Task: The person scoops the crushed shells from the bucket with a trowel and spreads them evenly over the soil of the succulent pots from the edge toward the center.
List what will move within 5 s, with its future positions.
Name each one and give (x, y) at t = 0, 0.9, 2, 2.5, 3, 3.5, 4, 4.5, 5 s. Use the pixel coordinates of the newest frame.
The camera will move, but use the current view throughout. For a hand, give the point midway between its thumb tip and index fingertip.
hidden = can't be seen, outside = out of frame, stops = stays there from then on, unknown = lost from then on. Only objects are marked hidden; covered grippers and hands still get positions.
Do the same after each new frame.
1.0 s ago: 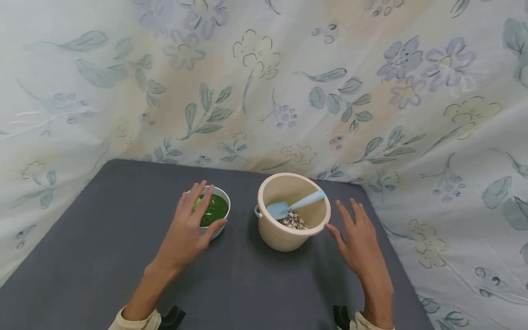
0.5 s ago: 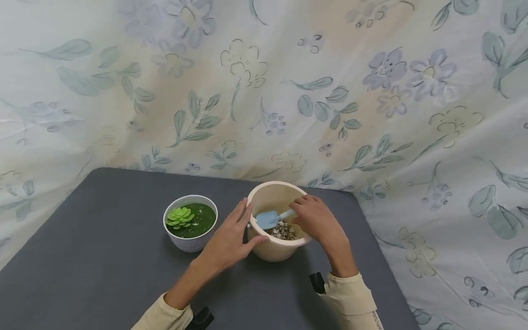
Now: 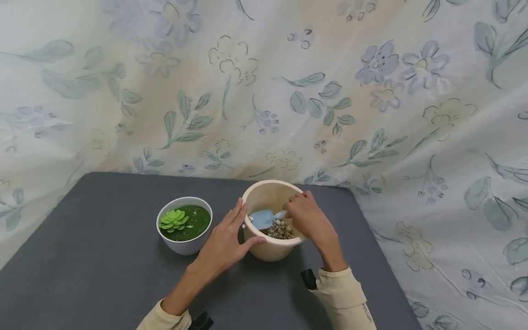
light blue trowel: (274, 216) (281, 208) (248, 210) (219, 223) (203, 225) (196, 223) (204, 212) (259, 204) (299, 212)
left hand: (256, 222) (255, 222) (186, 216) (172, 225) (172, 222) (171, 222) (169, 218) (172, 218) (198, 203)
right hand: (287, 218) (301, 210) (269, 212) (241, 222) (225, 222) (219, 213) (230, 208) (282, 204) (316, 211)

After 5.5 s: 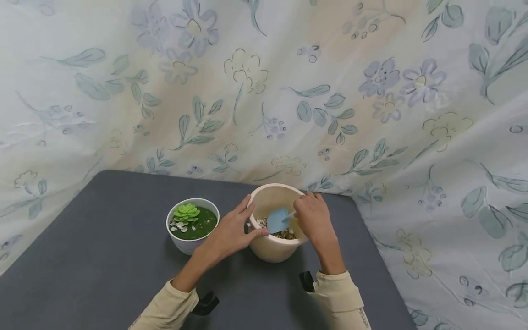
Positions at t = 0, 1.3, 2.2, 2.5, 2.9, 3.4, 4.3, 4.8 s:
light blue trowel: (286, 218) (287, 213) (291, 205) (282, 202) (270, 204) (251, 205) (206, 207) (199, 201)
left hand: (262, 216) (263, 217) (251, 212) (233, 210) (222, 210) (204, 210) (180, 218) (178, 215)
right hand: (299, 216) (305, 212) (312, 205) (305, 202) (293, 202) (272, 203) (225, 201) (216, 195)

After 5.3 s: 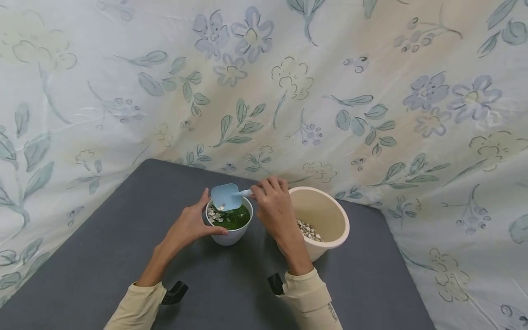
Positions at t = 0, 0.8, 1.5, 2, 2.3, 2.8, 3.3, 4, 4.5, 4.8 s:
light blue trowel: (237, 195) (236, 195) (270, 187) (342, 202) (344, 206) (330, 216) (312, 222) (312, 219) (324, 216) (332, 216)
left hand: (218, 209) (216, 209) (216, 206) (231, 210) (274, 209) (299, 219) (299, 221) unknown
right hand: (253, 193) (251, 193) (291, 190) (366, 206) (365, 209) (341, 215) (323, 221) (326, 214) (343, 214) (352, 214)

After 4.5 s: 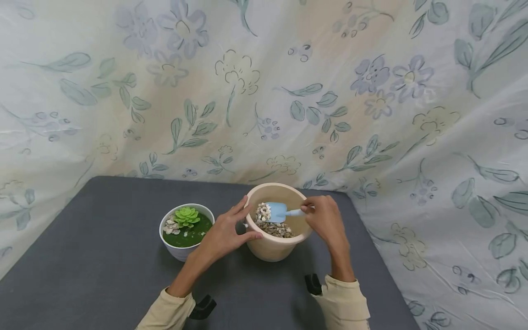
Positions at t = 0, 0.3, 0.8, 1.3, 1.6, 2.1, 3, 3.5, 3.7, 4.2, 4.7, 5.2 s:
light blue trowel: (285, 213) (292, 212) (295, 210) (291, 208) (283, 206) (270, 206) (253, 209) (229, 208) (219, 208) (199, 214) (193, 214) (187, 210)
left hand: (258, 219) (258, 220) (256, 218) (245, 214) (237, 214) (224, 214) (201, 219) (179, 220) (172, 225) (171, 235) stops
right hand: (303, 208) (311, 207) (316, 207) (314, 204) (305, 202) (292, 201) (274, 203) (249, 201) (240, 201) (216, 207) (206, 207) (202, 202)

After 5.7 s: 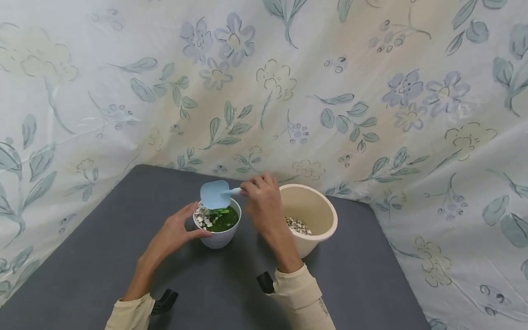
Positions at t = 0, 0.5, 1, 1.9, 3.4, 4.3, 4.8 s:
light blue trowel: (226, 193) (269, 190) (309, 194) (311, 211) (303, 212) (323, 211) (321, 211)
left hand: (204, 218) (202, 215) (210, 200) (289, 219) (288, 219) (286, 217) (272, 208)
right hand: (243, 189) (288, 191) (330, 196) (319, 207) (319, 208) (347, 211) (346, 211)

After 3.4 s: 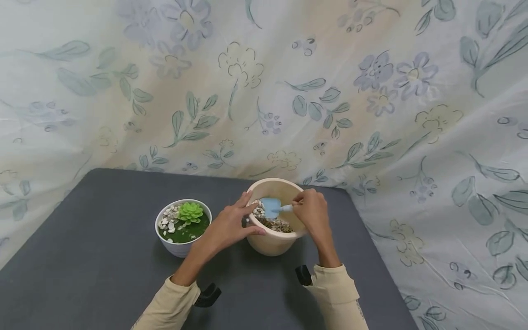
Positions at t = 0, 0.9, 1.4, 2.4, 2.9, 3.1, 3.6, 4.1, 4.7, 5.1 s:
light blue trowel: (279, 208) (299, 205) (297, 206) (277, 207) (259, 204) (253, 204) (235, 207) (206, 213) (189, 214) (185, 208)
left hand: (263, 218) (261, 215) (245, 208) (207, 210) (191, 208) (186, 209) (176, 217) (170, 221) (168, 219) (164, 218)
right hand: (295, 202) (323, 204) (322, 204) (301, 202) (284, 199) (277, 198) (259, 200) (229, 204) (204, 208) (199, 203)

